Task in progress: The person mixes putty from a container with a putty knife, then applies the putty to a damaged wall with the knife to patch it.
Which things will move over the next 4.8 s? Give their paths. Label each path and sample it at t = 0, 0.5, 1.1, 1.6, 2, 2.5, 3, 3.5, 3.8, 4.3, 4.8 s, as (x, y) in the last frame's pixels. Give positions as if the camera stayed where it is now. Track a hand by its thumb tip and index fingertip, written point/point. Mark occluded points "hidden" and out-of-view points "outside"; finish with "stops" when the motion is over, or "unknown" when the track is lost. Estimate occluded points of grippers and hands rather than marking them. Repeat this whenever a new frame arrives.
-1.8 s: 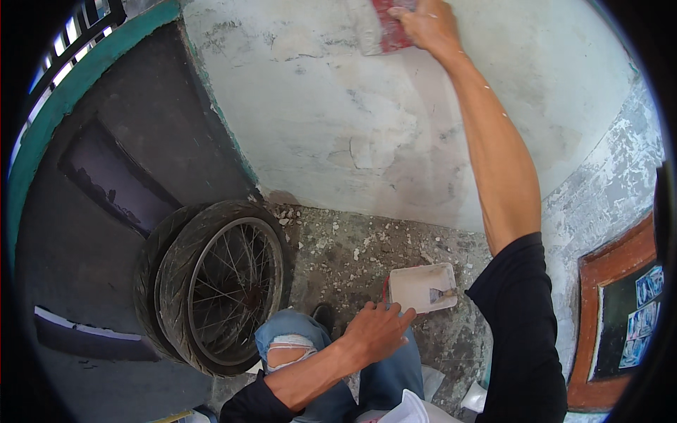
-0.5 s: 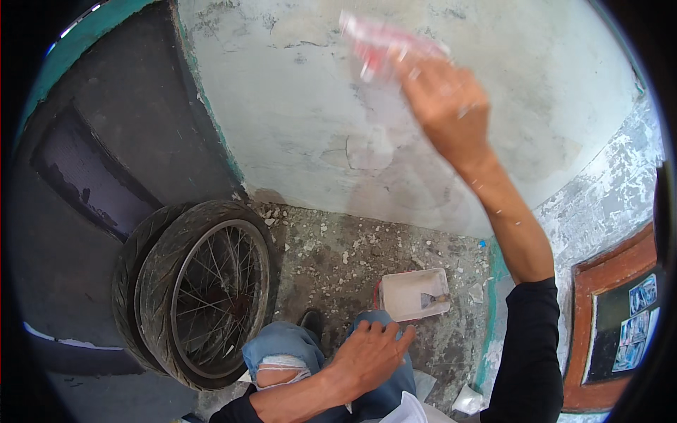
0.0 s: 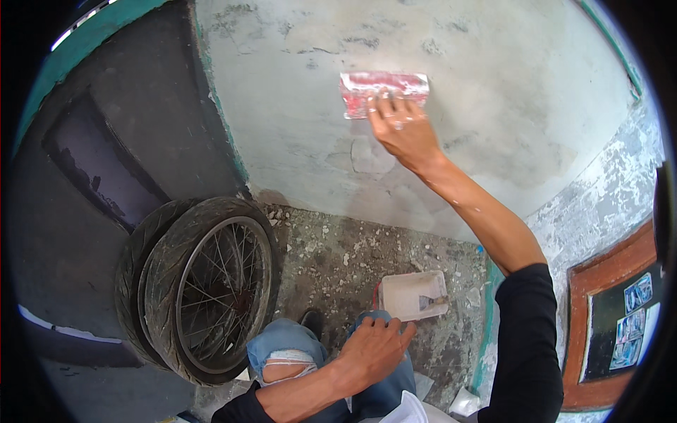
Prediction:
red plastic putty scraper: (384, 93) (366, 46) (299, 49) (276, 53) (325, 47) (381, 2) (453, 62) (510, 3) (473, 52) (453, 38) (428, 23)
right hand: (390, 103)/(382, 87) (368, 65)/(357, 52) (315, 67)/(304, 53) (296, 63)/(283, 48) (352, 57)/(333, 46) (418, 19)/outside (470, 87)/(455, 67) (517, 11)/outside (489, 71)/(483, 46) outside (440, 49)/(435, 24)

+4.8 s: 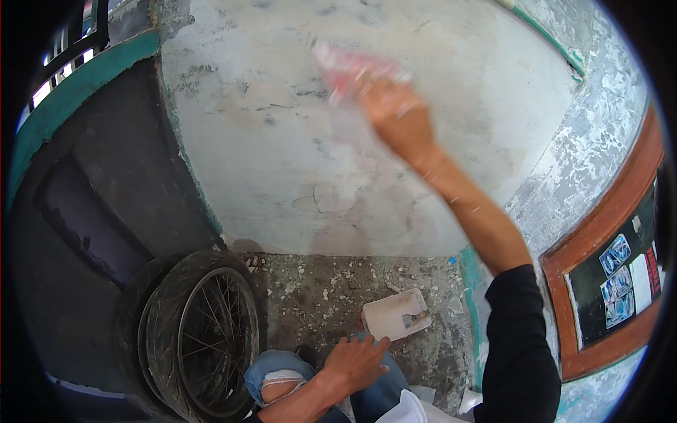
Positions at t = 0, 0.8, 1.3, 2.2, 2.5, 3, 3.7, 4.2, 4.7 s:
red plastic putty scraper: (360, 72) (284, 101) (245, 121) (404, 150) (319, 180) (534, 80) (440, 33) (567, 104) (516, 48)
left hand: (387, 370)/(384, 342) (388, 370)/(384, 343) (384, 362)/(381, 338) (387, 369)/(383, 344) (391, 372)/(386, 346) (379, 363)/(372, 339) (371, 353)/(361, 330) (375, 355)/(364, 331) (378, 356)/(367, 332)
right hand: (372, 94)/(365, 72) (346, 25)/(344, 17) (266, 141)/(246, 133) (423, 164)/(413, 152) (340, 176)/(334, 173) (535, 75)/(533, 75) (452, 25)/(455, 27) (566, 99)/(572, 101) (517, 63)/(518, 54)

